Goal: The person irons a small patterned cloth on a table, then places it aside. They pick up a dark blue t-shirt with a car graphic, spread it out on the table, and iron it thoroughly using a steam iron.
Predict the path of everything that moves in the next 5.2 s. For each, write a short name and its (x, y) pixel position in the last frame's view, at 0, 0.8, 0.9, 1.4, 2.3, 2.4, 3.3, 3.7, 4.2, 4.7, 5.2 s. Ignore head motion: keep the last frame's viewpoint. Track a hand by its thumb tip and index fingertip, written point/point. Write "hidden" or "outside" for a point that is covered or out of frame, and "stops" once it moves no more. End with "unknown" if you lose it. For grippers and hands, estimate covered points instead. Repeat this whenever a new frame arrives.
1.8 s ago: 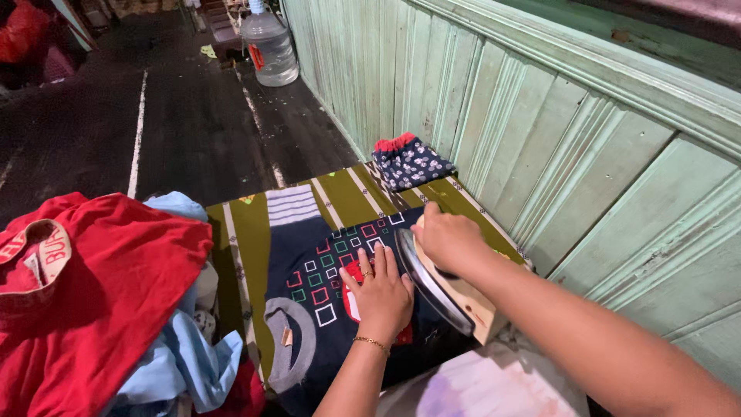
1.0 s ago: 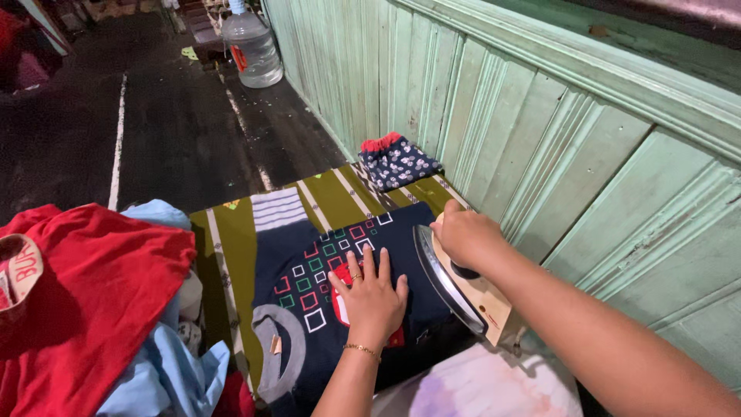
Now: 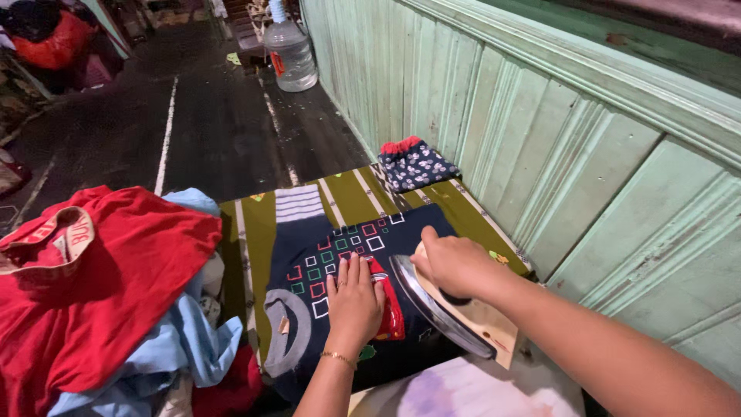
cream clothes iron: (456, 307) (422, 263) (428, 264) (411, 261) (382, 289) (386, 268) (414, 286) (414, 254) (425, 254) (468, 266) (458, 245)
left hand: (378, 285)/(361, 259) (381, 300)/(354, 271) (386, 312)/(356, 283) (398, 369)/(383, 324) (398, 360)/(382, 325) (399, 361)/(381, 327) (321, 313)/(306, 290) (367, 286)/(345, 260) (370, 289)/(346, 262) (404, 275)/(381, 250) (409, 278)/(384, 251)
right hand: (414, 258)/(433, 245) (387, 214)/(408, 202) (393, 214)/(411, 203) (369, 242)/(383, 219) (354, 308)/(358, 275) (355, 290)/(362, 258) (373, 296)/(382, 266) (365, 241)/(388, 220) (386, 222)/(416, 196) (424, 233)/(455, 208) (417, 214)/(448, 193)

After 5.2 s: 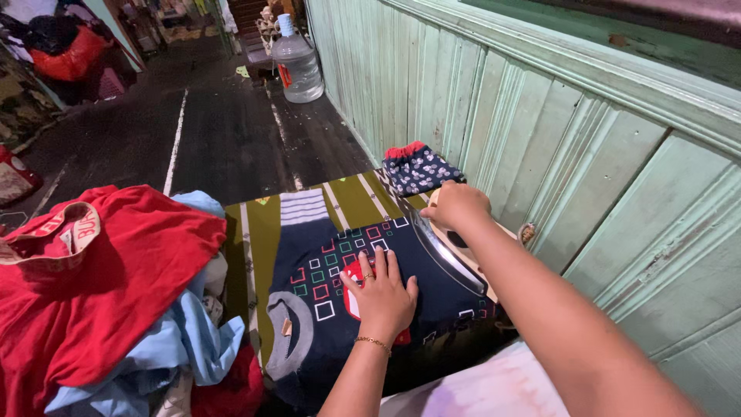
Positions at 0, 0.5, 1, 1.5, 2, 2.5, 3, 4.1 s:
cream clothes iron: (461, 247) (445, 255) (416, 245) (456, 249) (474, 287) (449, 264) (424, 243) (325, 191)
left hand: (411, 279)/(387, 252) (443, 334)/(413, 289) (439, 351)/(416, 291) (425, 340)/(404, 291) (383, 310)/(371, 290) (401, 283)/(377, 252) (407, 288)/(378, 256) (414, 302)/(378, 269)
right hand: (420, 215)/(450, 195) (401, 245)/(420, 223) (369, 229)/(391, 207) (416, 222)/(440, 208) (432, 282)/(446, 259) (399, 247)/(422, 225) (384, 218)/(407, 198) (309, 206)/(302, 186)

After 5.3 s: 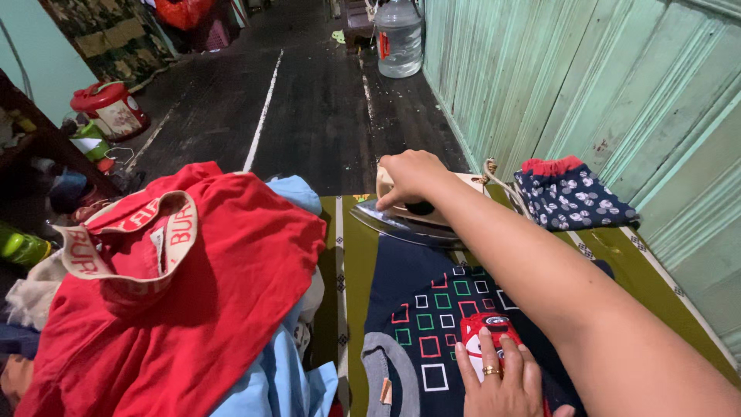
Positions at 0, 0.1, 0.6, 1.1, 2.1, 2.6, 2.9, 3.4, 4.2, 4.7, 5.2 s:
cream clothes iron: (421, 212) (423, 214) (442, 246) (417, 260) (519, 264) (500, 293) (494, 297) (588, 342) (717, 329) outside (696, 242)
left hand: (571, 405)/(513, 350) (572, 407)/(514, 346) (566, 413)/(515, 349) (566, 413)/(516, 347) outside/(519, 352) outside/(523, 361) outside/(526, 363) outside/(529, 371) outside/(542, 384) outside/(541, 381) outside/(541, 377)
right hand: (381, 213)/(389, 175) (384, 217)/(389, 180) (430, 274)/(423, 240) (407, 287)/(394, 246) (488, 277)/(486, 231) (471, 318)/(466, 273) (465, 323)/(465, 278) (536, 312)/(569, 276) (731, 278)/outside outside outside

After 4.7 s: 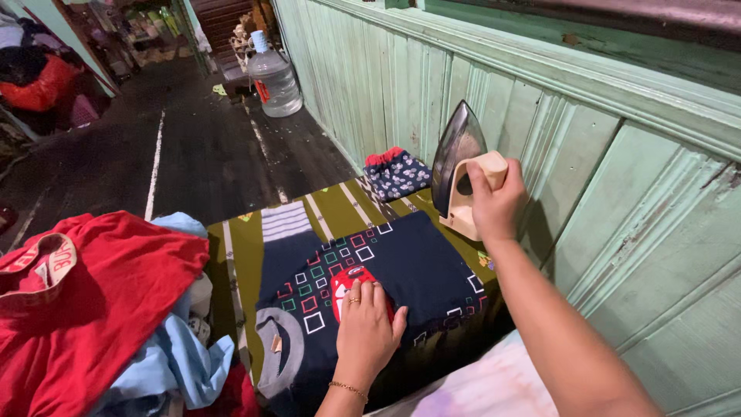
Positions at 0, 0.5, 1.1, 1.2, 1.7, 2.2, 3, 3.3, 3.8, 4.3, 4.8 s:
navy t-shirt with red car graphic: (365, 297) (365, 297) (365, 297) (365, 297) (361, 299) (349, 275) (317, 237) (316, 230) (320, 238) stops
left hand: (404, 308)/(376, 284) (405, 308)/(376, 282) (400, 305)/(378, 282) (389, 292)/(372, 276) (281, 251)/(259, 253) (245, 201)/(244, 201) (256, 198)/(244, 181) (322, 247)/(321, 241) (347, 287)/(342, 281) (337, 291)/(341, 283) (342, 297)/(347, 288)
right hand: (472, 163)/(490, 167) (461, 165)/(476, 167) (412, 208)/(408, 201) (406, 220)/(398, 205) (392, 220)/(392, 218) (374, 181)/(376, 177) (344, 170)/(338, 160) (388, 225)/(391, 221) (416, 260)/(427, 255) (428, 266)/(430, 260) (432, 266)/(438, 263)

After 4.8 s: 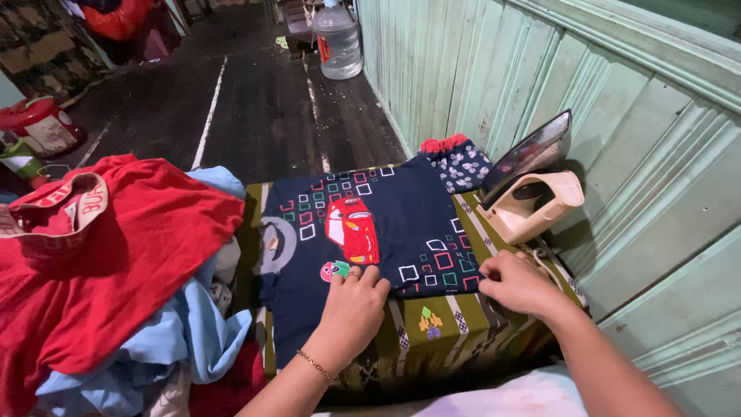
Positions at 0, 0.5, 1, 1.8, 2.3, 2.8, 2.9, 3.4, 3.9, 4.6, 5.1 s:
navy t-shirt with red car graphic: (357, 234) (355, 231) (353, 233) (353, 236) (360, 242) (353, 250) (353, 250) (361, 247) (363, 240) stops
left hand: (373, 302)/(380, 292) (407, 291)/(405, 287) (416, 306)/(412, 291) (312, 345)/(319, 331) (306, 390)/(304, 370) (308, 383)/(295, 342) (310, 390)/(305, 357) outside/(323, 416) (368, 318)/(358, 305) (374, 312)/(391, 294) (441, 370)/(415, 296)
right hand: (481, 286)/(488, 283) (466, 270)/(484, 284) (444, 250)/(446, 230) (434, 291)/(415, 276) (375, 343)/(371, 324) (344, 345)/(346, 342) (341, 380)/(331, 348) (375, 394)/(328, 372) (443, 301)/(433, 288) (537, 251)/(570, 240) (539, 210)/(561, 199)

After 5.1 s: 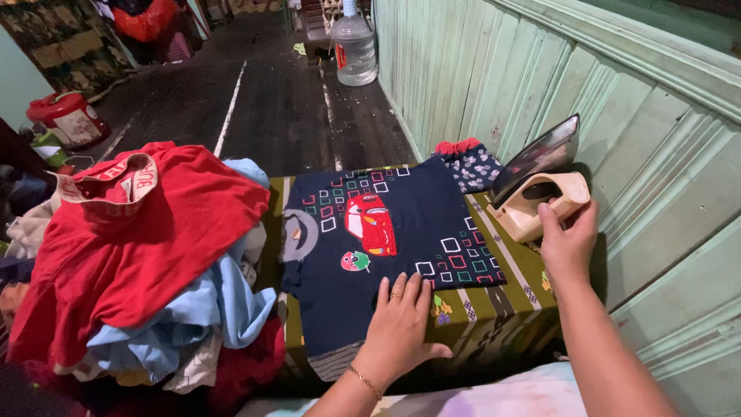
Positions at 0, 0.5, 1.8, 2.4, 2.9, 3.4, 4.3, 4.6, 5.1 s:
cream clothes iron: (537, 188) (514, 175) (454, 235) (451, 247) (476, 237) (431, 211) (510, 211) (497, 203) (413, 213)
left hand: (447, 349)/(425, 280) (433, 331)/(428, 282) (424, 309)/(428, 285) (427, 310)/(429, 292) (425, 309)/(430, 283) (430, 306)/(435, 286) (476, 280)/(477, 274) (483, 292)/(484, 286) (407, 306)/(391, 282)
right hand: (542, 206)/(563, 198) (525, 161)/(543, 137) (418, 221)/(441, 201) (426, 260)/(432, 231) (435, 238)/(456, 210) (393, 183)/(420, 170) (476, 171)/(507, 159) (461, 163)/(493, 149) (373, 193)/(404, 168)

